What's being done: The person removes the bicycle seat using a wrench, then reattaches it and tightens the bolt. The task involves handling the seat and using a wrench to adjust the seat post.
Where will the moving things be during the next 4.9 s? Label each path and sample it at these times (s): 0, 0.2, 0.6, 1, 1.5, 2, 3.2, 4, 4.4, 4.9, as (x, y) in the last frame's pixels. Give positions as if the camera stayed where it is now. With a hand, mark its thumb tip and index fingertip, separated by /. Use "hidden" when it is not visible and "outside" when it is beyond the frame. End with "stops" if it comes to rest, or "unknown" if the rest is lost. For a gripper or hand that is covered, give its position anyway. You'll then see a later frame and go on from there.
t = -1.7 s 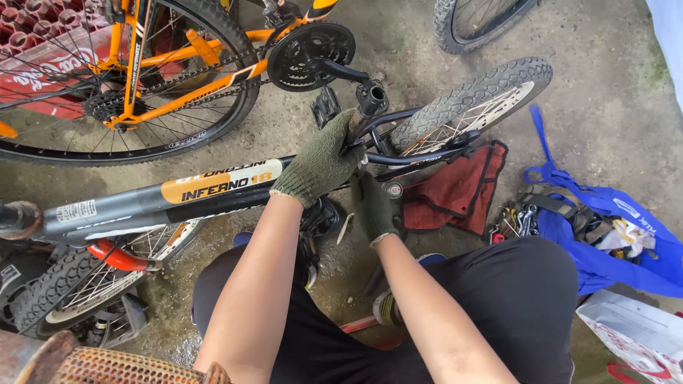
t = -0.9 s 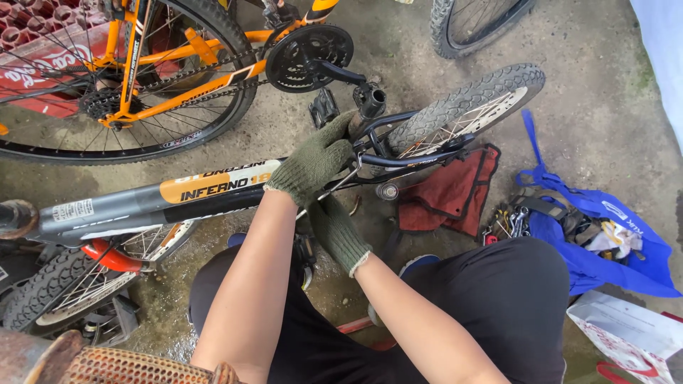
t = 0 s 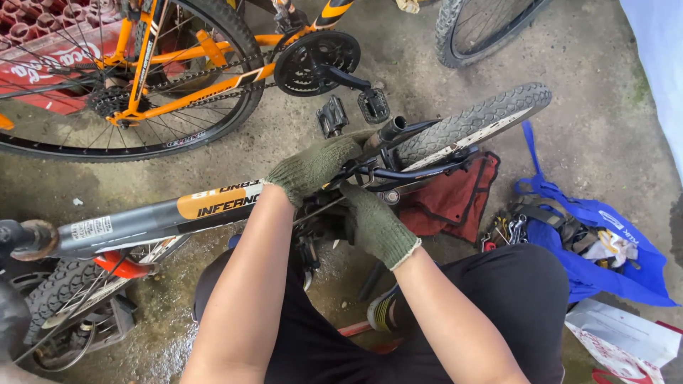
silver offset wrench: (323, 208) (322, 221) (426, 157) (426, 155) (423, 150) (433, 145) (434, 143) (350, 184) (430, 147) (412, 128)
black and grey Inferno bicycle: (259, 198) (260, 201) (267, 196) (268, 189) (269, 184) (270, 185) (269, 184) (266, 179) stops
left hand: (357, 148)/(373, 136) (354, 156)/(371, 140) (362, 181)/(377, 131) (365, 165)/(364, 140) (364, 163)/(364, 135) (372, 158)/(356, 141) (372, 160)/(363, 133) (344, 133)/(356, 130) (363, 160)/(357, 141) (352, 162)/(361, 127)
right hand: (343, 177)/(325, 192) (339, 181)/(328, 202) (411, 164)/(398, 167) (406, 153)/(391, 166) (472, 170)/(550, 147) (487, 124)/(489, 109) (483, 123)/(514, 99) (340, 195)/(328, 159) (477, 125)/(492, 127) (437, 89)/(455, 81)

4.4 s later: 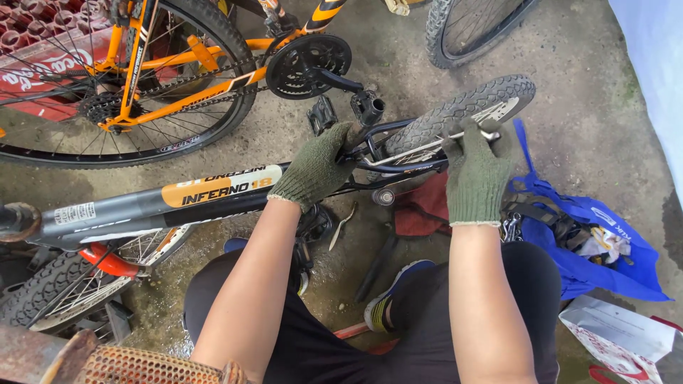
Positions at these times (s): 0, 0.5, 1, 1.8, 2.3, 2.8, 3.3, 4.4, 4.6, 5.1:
silver offset wrench: (424, 148) (405, 129) (410, 126) (400, 203) (365, 162) (359, 160) (358, 158) (354, 174) (341, 185) (331, 206)
black and grey Inferno bicycle: (263, 182) (262, 181) (259, 178) (262, 176) (261, 176) (259, 176) (259, 176) (263, 178) (263, 182) (261, 199)
left hand: (358, 162)/(351, 142) (347, 163)/(355, 129) (353, 156)/(344, 142) (342, 156)/(353, 130) (343, 156)/(354, 131) (346, 155)/(353, 123) (357, 154)/(350, 136) (363, 155)/(348, 141) (359, 151)/(353, 139) (349, 144)/(370, 138)
right hand: (470, 126)/(484, 127) (429, 91)/(447, 82) (432, 98)/(449, 93) (409, 165)/(396, 154) (362, 169)/(369, 157) (357, 170)/(362, 156) (354, 168)/(361, 154) (325, 191)/(326, 189) (320, 210)/(319, 200) (296, 210)/(300, 207)

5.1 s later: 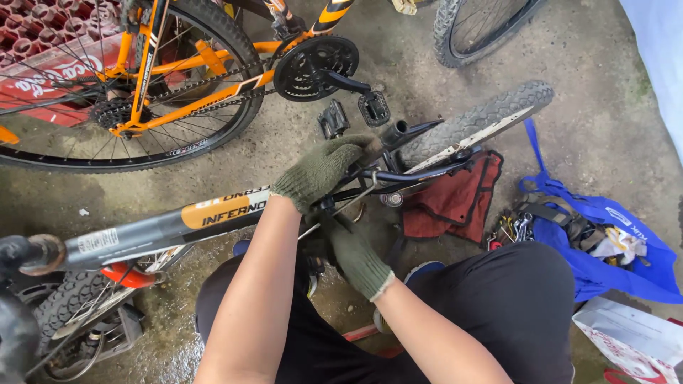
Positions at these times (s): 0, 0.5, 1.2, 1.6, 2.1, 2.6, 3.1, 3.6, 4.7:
silver offset wrench: (337, 210) (355, 213) (361, 206) (375, 175) (432, 163) (415, 178) (399, 179) (378, 187) (342, 212)
left hand: (355, 150)/(376, 143) (370, 190)/(394, 152) (361, 180)/(374, 151) (366, 180)/(365, 150) (378, 179)/(362, 160) (378, 178)/(366, 161) (358, 180)/(361, 155) (365, 179)/(370, 148) (361, 171)/(374, 154)
right hand: (302, 215)/(306, 211) (353, 202)/(341, 206) (324, 249)/(349, 184) (391, 196)/(391, 177) (481, 152)/(481, 150) (437, 180)/(440, 185) (422, 193)/(432, 193) (391, 206)/(392, 205) (305, 252)/(312, 258)

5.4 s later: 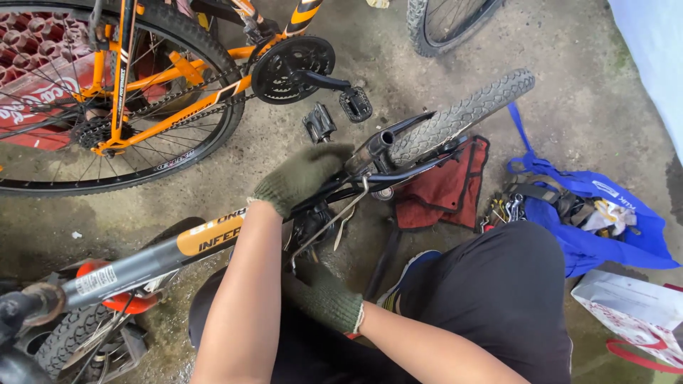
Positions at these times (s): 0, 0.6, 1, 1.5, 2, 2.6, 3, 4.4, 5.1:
silver offset wrench: (332, 221) (324, 216) (329, 205) (347, 200) (367, 186) (389, 170) (383, 176) (401, 170) (369, 185)
black and grey Inferno bicycle: (251, 225) (242, 219) (243, 212) (240, 213) (242, 212) (243, 212) (248, 216) stops
left hand: (338, 163)/(352, 151) (312, 195)/(312, 176) (309, 191)/(307, 175) (300, 194)/(299, 180) (306, 197)/(290, 184) stops
right hand: (284, 280)/(289, 288) (272, 265)/(282, 275) (292, 246)/(303, 264) (329, 217)/(353, 216) (313, 211)/(286, 165) (425, 125)/(420, 101) (428, 125)/(427, 111) (421, 167)/(435, 151) (365, 219)/(378, 200)

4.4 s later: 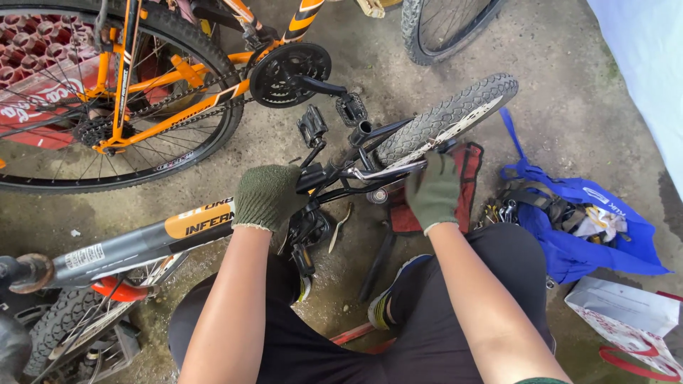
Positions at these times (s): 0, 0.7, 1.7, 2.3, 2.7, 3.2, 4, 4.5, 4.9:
silver offset wrench: (393, 171) (363, 186) (350, 179) (353, 175) (352, 168) (365, 180) (360, 183) (347, 183) (344, 183)
black and grey Inferno bicycle: (245, 211) (244, 210) (247, 212) (246, 212) (247, 206) (245, 205) (262, 203) (256, 203) (255, 199)
left hand: (301, 197)/(289, 184) (300, 194)/(289, 184) (300, 195)/(291, 183) (305, 195)/(291, 185) (308, 193)/(292, 183) (320, 187)/(300, 171) (349, 178)/(348, 146) stops
right hand: (412, 169)/(425, 153) (359, 220)/(372, 201) (353, 4)/outside (336, 122)/(334, 130) (362, 93)/(359, 126) (381, 198)/(393, 185) (370, 195)/(374, 185) (358, 200)/(362, 199) (339, 206)/(344, 209)

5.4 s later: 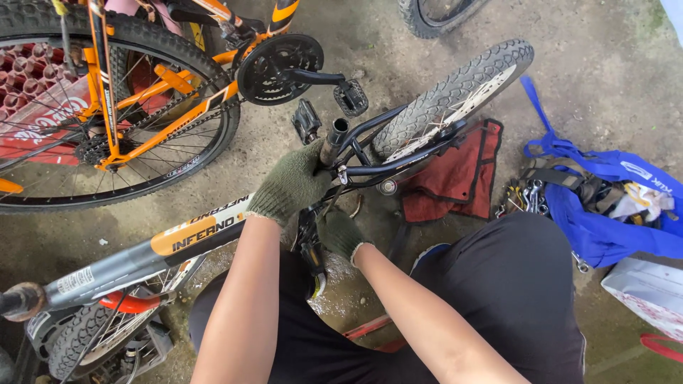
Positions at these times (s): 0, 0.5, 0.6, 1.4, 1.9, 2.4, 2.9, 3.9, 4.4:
silver offset wrench: (335, 194) (318, 209) (320, 210) (338, 205) (329, 211) (319, 204) (313, 230) (325, 205) (334, 186)
black and grey Inferno bicycle: (242, 217) (244, 218) (245, 220) (259, 215) (244, 224) (238, 209) (240, 214) (246, 205) (243, 207)
left hand: (330, 177)/(330, 161) (321, 174)/(329, 165) (325, 175)/(337, 156) (379, 125)/(366, 137) (336, 159)/(332, 139) (281, 169)/(276, 189) (286, 183)/(282, 189) (283, 169)/(266, 170) (287, 181)/(269, 192)
right hand: (319, 220)/(325, 223) (284, 243)/(289, 240) (288, 244)/(292, 242) (301, 255)/(302, 248) (303, 250)/(305, 251) (284, 256)/(294, 278) (278, 257)/(306, 264) (277, 246)/(256, 225) (341, 169)/(313, 144)

